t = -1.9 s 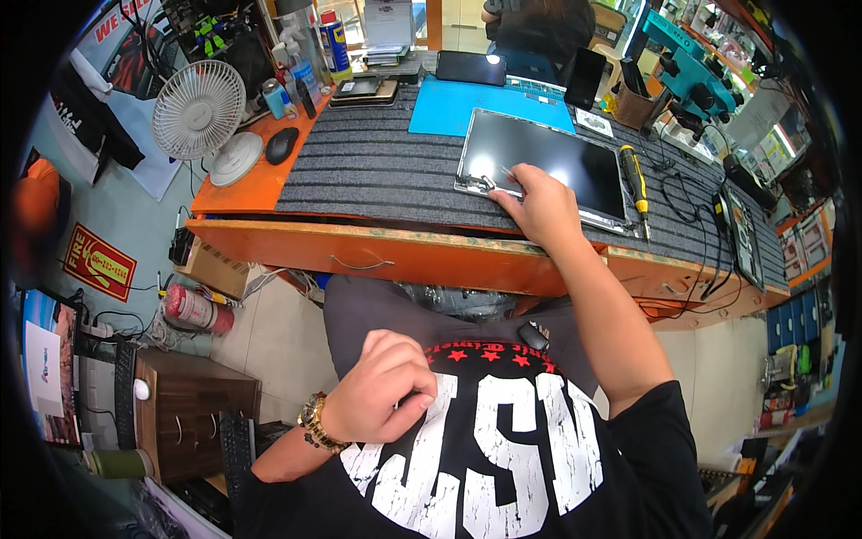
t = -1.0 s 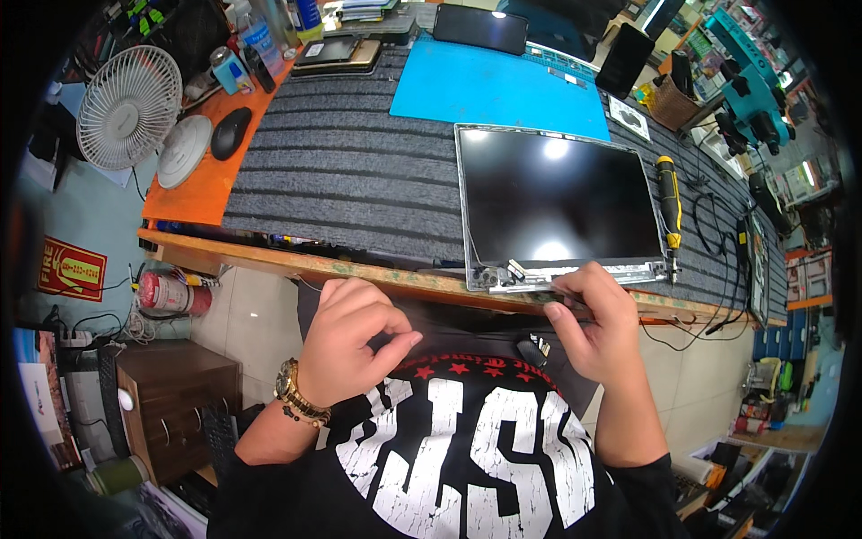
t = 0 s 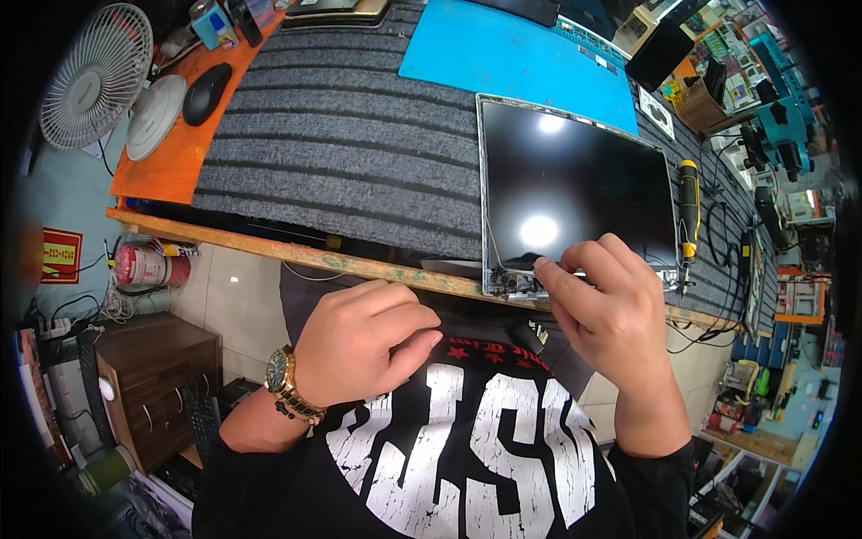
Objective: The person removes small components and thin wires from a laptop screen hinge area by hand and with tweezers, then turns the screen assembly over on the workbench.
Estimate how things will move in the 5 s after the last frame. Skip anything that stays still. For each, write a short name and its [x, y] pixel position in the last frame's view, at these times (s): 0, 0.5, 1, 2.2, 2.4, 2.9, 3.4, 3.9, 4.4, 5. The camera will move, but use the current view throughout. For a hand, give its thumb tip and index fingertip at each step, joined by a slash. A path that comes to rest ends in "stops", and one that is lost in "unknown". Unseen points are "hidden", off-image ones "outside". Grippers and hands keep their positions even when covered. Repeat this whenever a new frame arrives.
metal tweezers: hidden hidden hidden [547, 263] [548, 263] [551, 256] [552, 242] [553, 234] [551, 232] [574, 265]
thin black stretchy adhesive strip: hidden hidden hidden hidden hidden [482, 327] [484, 342] [486, 349] [485, 350] [498, 335]
left hand: [432, 336]/[427, 328] [475, 287]/[487, 272] [487, 279]/[492, 272] [462, 291]/[464, 291] [457, 314]/[459, 313] [470, 376]/[478, 372] [471, 417]/[484, 417] [474, 454]/[489, 455] [471, 464]/[487, 464] [497, 412]/[504, 409]
right hand: [557, 288]/[548, 270] [555, 294]/[552, 276] [554, 296]/[553, 277] [518, 309]/[555, 277] [501, 307]/[549, 270] [509, 297]/[551, 268] [506, 286]/[550, 252] [508, 275]/[551, 246] [505, 274]/[547, 239] [518, 301]/[569, 272]

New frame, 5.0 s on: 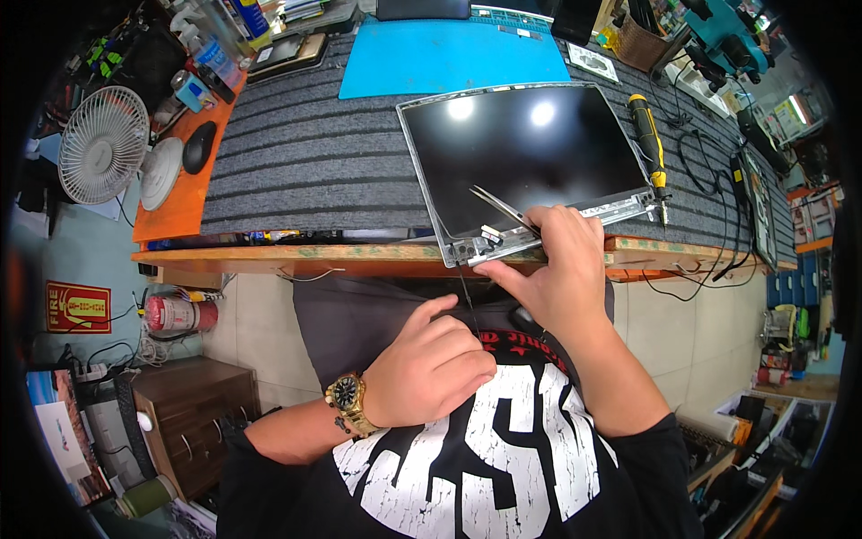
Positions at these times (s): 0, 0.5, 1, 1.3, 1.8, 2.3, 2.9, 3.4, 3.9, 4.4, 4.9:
metal tweezers: [508, 210] [513, 213] [519, 210] [527, 208] [706, 176] [682, 202] [682, 202] [682, 202] [682, 202] [682, 202] hidden
thin black stretchy adhesive strip: [469, 300] [471, 291] [471, 294] [478, 288] [478, 290] [478, 289] [486, 292] [493, 296] [501, 302] [516, 323] [542, 338]
left hand: [485, 379]/[487, 372] [489, 373]/[491, 368] [483, 372]/[486, 368] [493, 362]/[495, 358] [486, 357]/[493, 359] [487, 356]/[496, 357] [487, 353]/[498, 349] [481, 339]/[505, 323] [471, 302]/[481, 226] [488, 310]/[502, 223] [503, 295]/[516, 221]
right hand: [485, 267]/[522, 226] [486, 274]/[529, 228] [492, 272]/[531, 225] [494, 269]/[537, 216] [701, 183]/[698, 185] [573, 281]/[561, 283] [489, 305]/[487, 314] [502, 310]/[503, 319] [509, 314]/[507, 320] [522, 343]/[526, 346] [563, 389]/[581, 390]

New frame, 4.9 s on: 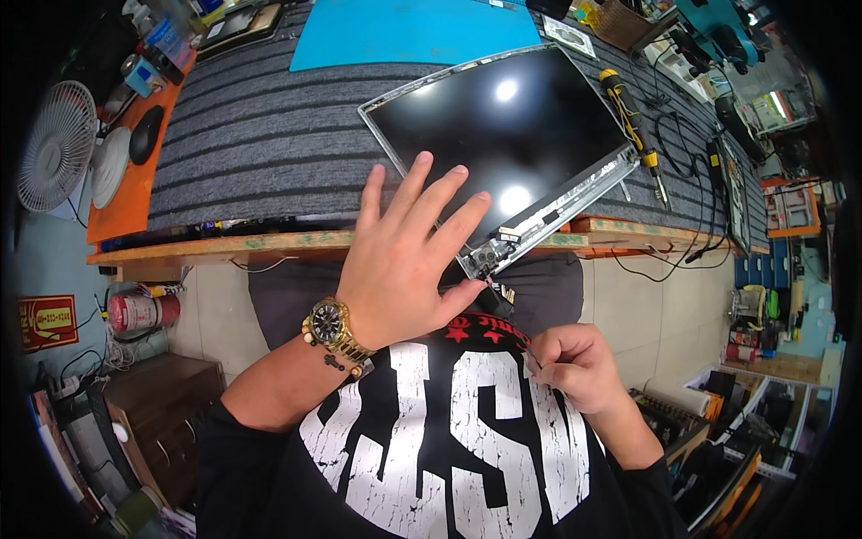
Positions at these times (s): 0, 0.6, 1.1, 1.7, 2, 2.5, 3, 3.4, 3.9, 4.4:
thin black stretchy adhesive strip: [512, 323] [528, 337] [526, 340] [531, 351] [536, 356] [541, 360] [542, 365] [544, 369] stops
left hand: [469, 279]/[483, 200] [468, 269]/[487, 196] [458, 260]/[479, 190] stops
right hand: [536, 377]/[555, 377] [572, 402]/[586, 404] [580, 422]/[594, 424] [594, 445]/[611, 444] [601, 453]/[618, 449] [610, 466]/[627, 458] [614, 478]/[625, 474] [619, 486]/[631, 481] [620, 494]/[632, 489] [626, 498]/[637, 493]

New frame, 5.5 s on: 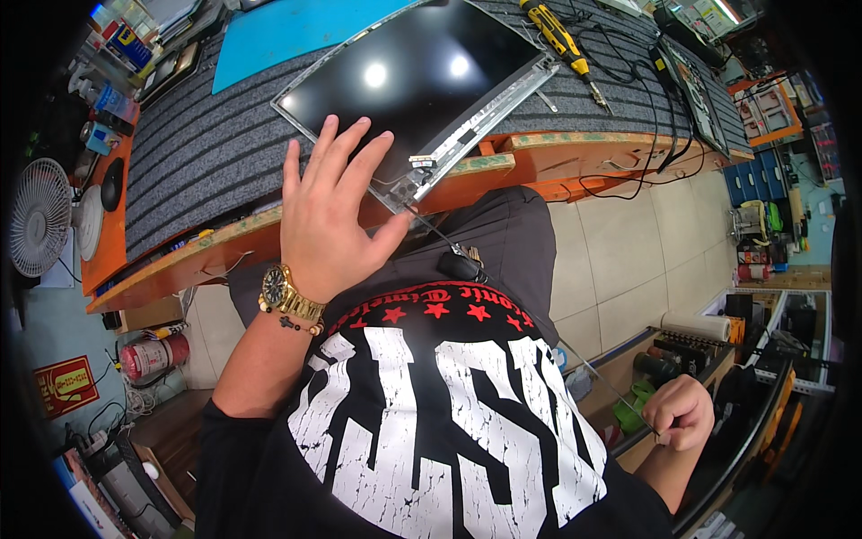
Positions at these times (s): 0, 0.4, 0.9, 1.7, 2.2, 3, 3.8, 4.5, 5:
thin black stretchy adhesive strip: [531, 319] [531, 316] [506, 287] [465, 248] [456, 239] [445, 242] [440, 223] [437, 236] [437, 236]
right hand: [657, 442]/[663, 437] [658, 438]/[665, 434] [616, 384]/[629, 382] [492, 281]/[498, 285] [479, 263]/[481, 272] [467, 263]/[457, 268] [458, 206]/[444, 219] [421, 206]/[418, 218] [418, 212]/[415, 220]

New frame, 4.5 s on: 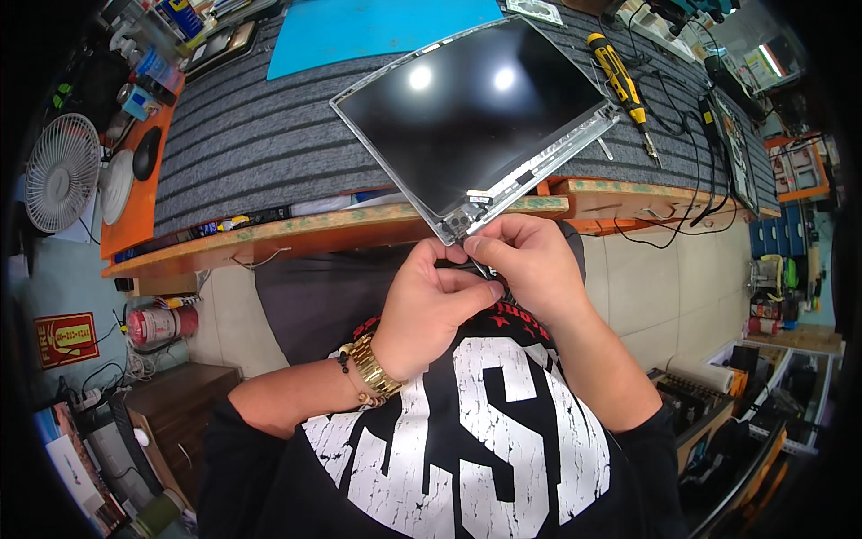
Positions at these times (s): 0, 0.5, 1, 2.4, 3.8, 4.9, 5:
thin black stretchy adhesive strip: [480, 268] [479, 268] [464, 253] [518, 288] [547, 313] [556, 331] [556, 331]
left hand: [492, 288]/[469, 256] [496, 293]/[473, 269] [459, 268]/[455, 246] [466, 246]/[478, 262] [465, 244]/[473, 263] stops
right hand: [470, 237]/[463, 247] [465, 242]/[460, 249] [464, 241]/[462, 250] [547, 314]/[549, 317] [615, 399]/[621, 398] [635, 431]/[640, 428] [635, 433]/[640, 430]

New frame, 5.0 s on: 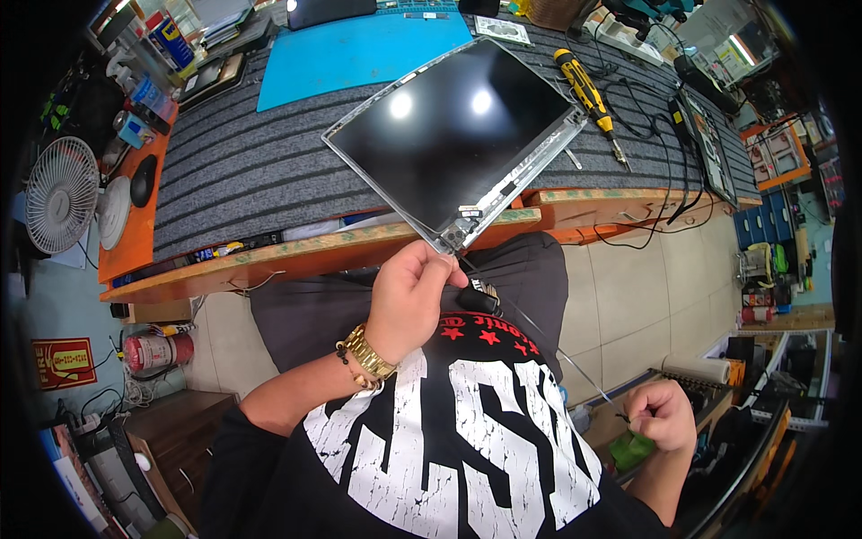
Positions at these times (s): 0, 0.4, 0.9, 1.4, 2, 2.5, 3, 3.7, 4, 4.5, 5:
thin black stretchy adhesive strip: [543, 337] [545, 338] [546, 339] [547, 340] [547, 340] [547, 341] [547, 342] [523, 321] [511, 308] [482, 280] [468, 271]
right hand: [630, 427]/[635, 424] [636, 431]/[641, 429] [640, 436]/[646, 434] [644, 440]/[650, 437] [647, 445]/[652, 441] [647, 447]/[653, 443] [648, 450]/[655, 444] [604, 401]/[610, 401] [574, 372]/[581, 371] [509, 305]/[515, 310] [477, 283]/[473, 272]

